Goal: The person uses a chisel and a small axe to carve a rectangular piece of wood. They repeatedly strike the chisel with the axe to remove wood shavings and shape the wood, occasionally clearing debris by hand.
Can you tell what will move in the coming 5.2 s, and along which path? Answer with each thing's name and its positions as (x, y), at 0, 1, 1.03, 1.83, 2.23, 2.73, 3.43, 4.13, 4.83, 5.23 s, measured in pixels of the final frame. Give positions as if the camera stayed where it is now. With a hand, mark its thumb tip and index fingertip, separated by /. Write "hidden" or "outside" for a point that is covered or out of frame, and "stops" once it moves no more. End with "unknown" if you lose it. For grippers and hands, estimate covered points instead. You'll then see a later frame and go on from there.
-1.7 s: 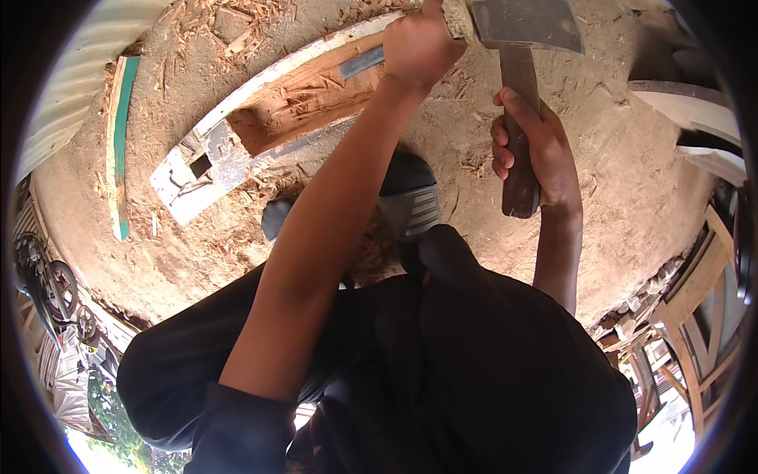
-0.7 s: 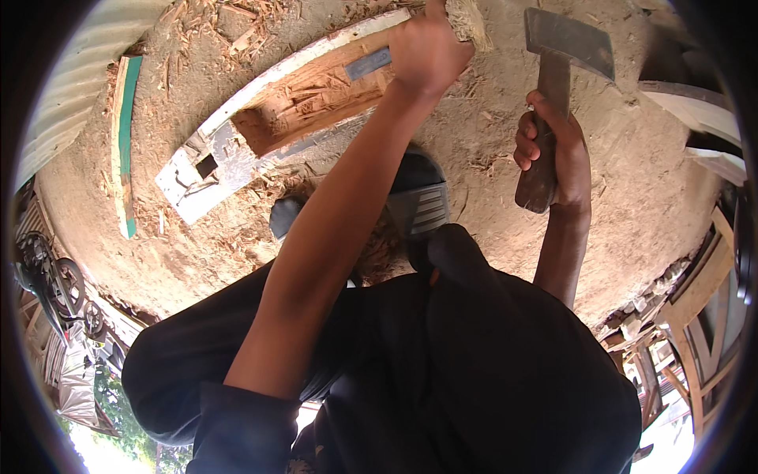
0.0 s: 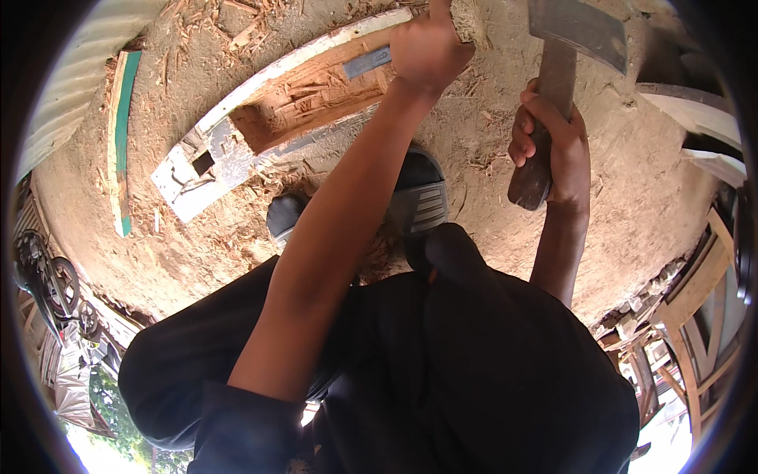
chisel with frayed wooden handle: (407, 47) (405, 49) (405, 48) (405, 47) (402, 48) (403, 45) (256, 48) (429, 49) (416, 41) (415, 37)
small axe with dark wooden handle: (555, 92) (572, 86) (567, 85) (533, 93) (517, 88) (519, 84) (513, 113) (530, 116) (546, 82) (530, 87)
left hand: (453, 40)/outside (449, 34)/outside (448, 35)/outside (449, 42)/outside (446, 39)/outside (451, 40)/outside outside (464, 56)/(459, 8) (466, 41)/outside (464, 29)/(445, 10)
right hand: (529, 94)/(525, 90) (541, 89)/(540, 78) (526, 93)/(527, 82) (508, 122)/(511, 112) (493, 116)/(494, 106) (499, 116)/(501, 107) (494, 131)/(495, 131) (511, 135)/(511, 130) (514, 123)/(519, 114) (511, 120)/(519, 141)

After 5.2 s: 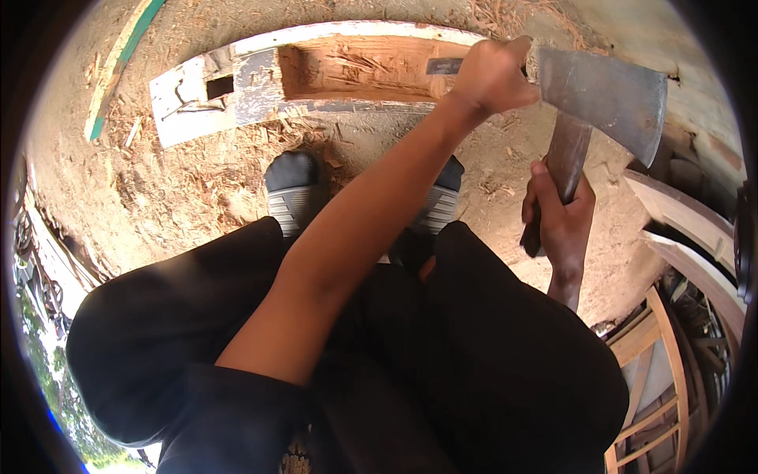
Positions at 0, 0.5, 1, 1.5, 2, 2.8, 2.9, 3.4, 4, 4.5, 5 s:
small axe with dark wooden handle: (570, 148) (671, 201) (699, 216) (731, 235) (683, 166) (635, 179) (635, 178) (700, 215) (729, 220) (587, 140) (591, 175)
left hand: (527, 81)/(522, 61) (524, 74)/(519, 57) (518, 77)/(511, 57) (512, 72)/(506, 50) (519, 74)/(511, 50) (516, 68)/(511, 37) (517, 63)/(514, 34) (514, 81)/(511, 50) (519, 68)/(512, 39) (530, 76)/(521, 51) (526, 92)/(519, 66)
right hand: (548, 164)/(545, 181) (614, 178)/(605, 172) (655, 173)/(640, 176) (719, 191)/(707, 172) (645, 158)/(636, 159) (604, 182)/(596, 186) (603, 181)/(596, 186) (665, 189)/(656, 181) (723, 177)/(712, 183) (553, 153)/(551, 170) (567, 180)/(560, 183)

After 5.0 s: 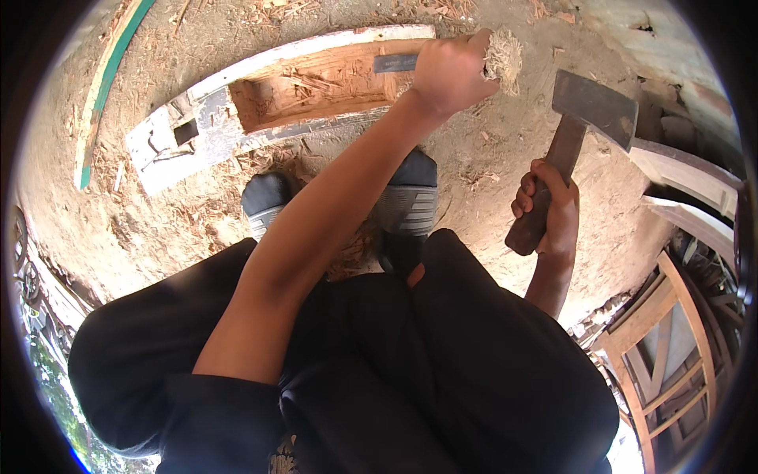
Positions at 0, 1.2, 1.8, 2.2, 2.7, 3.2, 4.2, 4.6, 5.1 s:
chisel with frayed wooden handle: (448, 62) (437, 55) (439, 55) (438, 60) (431, 65) (431, 65) (422, 63) (422, 62) (428, 35)
small axe with dark wooden handle: (564, 152) (659, 170) (570, 139) (550, 147) (557, 141) (635, 171) (590, 139) (524, 137) (509, 170)
left hand: (486, 75)/(474, 50) (480, 63)/(471, 48) (480, 61)/(468, 45) (479, 73)/(468, 46) (475, 91)/(463, 44) (478, 87)/(462, 61) (469, 80)/(451, 58) (470, 74)/(453, 51) (468, 41)/(453, 32)
right hand: (537, 160)/(531, 165) (638, 144)/(627, 162) (537, 157)/(536, 166) (525, 163)/(520, 169) (529, 157)/(524, 161) (598, 154)/(589, 161) (561, 152)/(556, 163) (491, 159)/(496, 170) (490, 183)/(490, 189)

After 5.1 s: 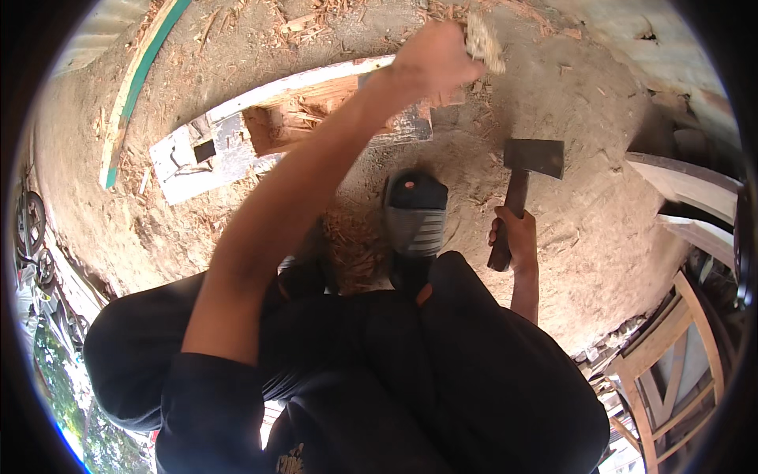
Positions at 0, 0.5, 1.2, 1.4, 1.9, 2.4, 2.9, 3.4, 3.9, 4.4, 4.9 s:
chisel with frayed wooden handle: (432, 62) (205, 4) (181, 160) (172, 163) (128, 186) (146, 193) (163, 125) (428, 15) (393, 15) (384, 14) (372, 14)
small axe with dark wooden handle: (516, 196) (509, 209) (509, 209) (509, 209) (509, 209) (509, 209) (509, 209) (523, 201) (542, 200) (535, 205) (534, 202)
hollowed wood block with peeling white paint: (296, 121) (296, 121) (296, 121) (296, 121) (296, 121) (295, 116) (372, 84) stops
left hand: (470, 66)/(457, 57) (223, 19)/(219, 6) (219, 185)/(219, 105) (219, 183)/(219, 108) (155, 139)/(147, 138) (158, 158)/(153, 165) (197, 79)/(193, 84) outside outside outside outside
right hand: (498, 209)/(498, 214) outside unknown

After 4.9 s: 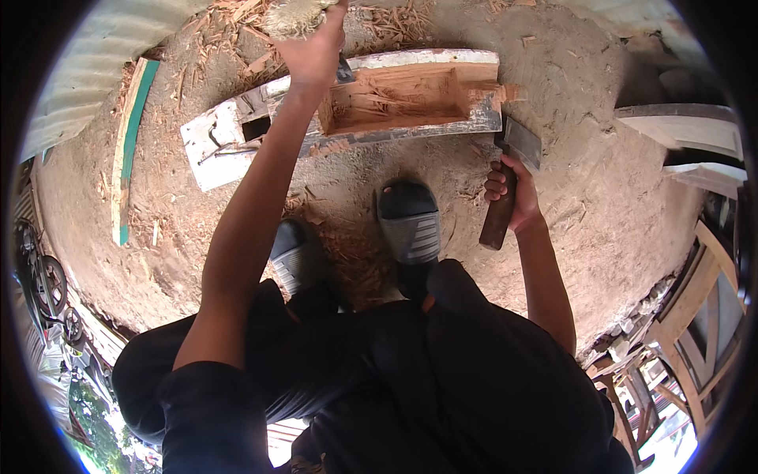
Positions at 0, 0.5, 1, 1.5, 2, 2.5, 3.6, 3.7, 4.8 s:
chisel with frayed wooden handle: (322, 41) (317, 42) (329, 40) (321, 50) (326, 56) (330, 45) (338, 49) (338, 49) (339, 33)
small axe with dark wooden handle: (506, 180) (504, 177) (564, 145) (363, 29) (346, 26) (423, 79) (391, 23) (400, 28) (517, 79)
left hand: (333, 13)/(325, 23) (330, 30)/(322, 37) (342, 25)/(335, 18) (350, 20)/(338, 11) (357, 21)/(343, 13) (358, 15)/(338, 2) (366, 7)/(317, 1) (362, 13)/(320, 3) (336, 20)/(329, 14)
right hand: (504, 155)/(501, 167) (497, 154)/(500, 164) (533, 139)/(538, 158) (363, 64)/(372, 76) (337, 65)/(363, 60) (328, 27)/(339, 23) (342, 18)/(365, 13) (346, 31)/(372, 29) outside/(450, 47)

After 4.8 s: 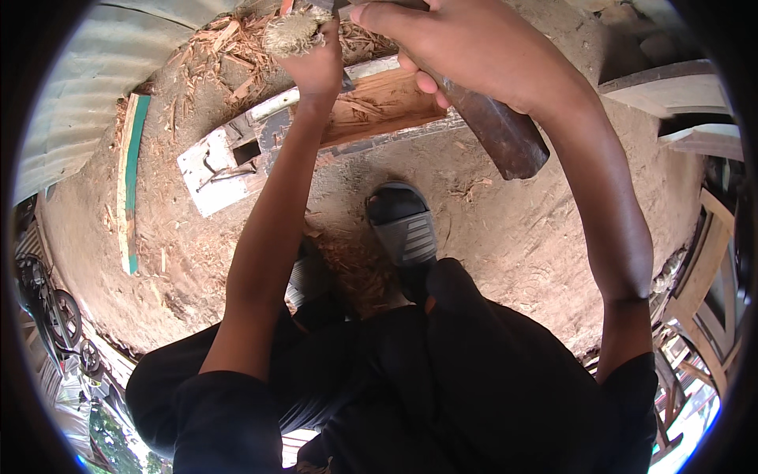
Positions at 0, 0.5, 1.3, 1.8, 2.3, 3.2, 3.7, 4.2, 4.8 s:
chisel with frayed wooden handle: (315, 53) (330, 52) (333, 63) (329, 59) (331, 52) (338, 67) (321, 51) (208, 107) (226, 200)
small axe with dark wooden handle: (444, 65) (476, 50) (374, 42) (376, 38) (424, 42) (460, 177) (462, 182) (464, 182) (468, 181)
hollowed wood block with peeling white paint: (333, 121) (333, 121) (333, 121) (333, 121) (333, 121) (333, 121) (333, 121) (323, 125) (317, 131)
left hand: (310, 41)/(303, 37) (361, 30)/(338, 11) (341, 37)/(323, 25) (337, 32)/(328, 21) (353, 24)/(332, 15) (338, 21)/(333, 23) outside/(307, 11) (258, 85)/(254, 76) (248, 208)/(246, 194)
right hand: (366, 3)/(390, 51) (349, 10)/(388, 37) (321, 0)/(365, 50) (346, 30)/(384, 57) outside/(339, 8) (445, 184)/(458, 201) (447, 190)/(465, 199) (449, 189)/(459, 192) (454, 186)/(462, 185)

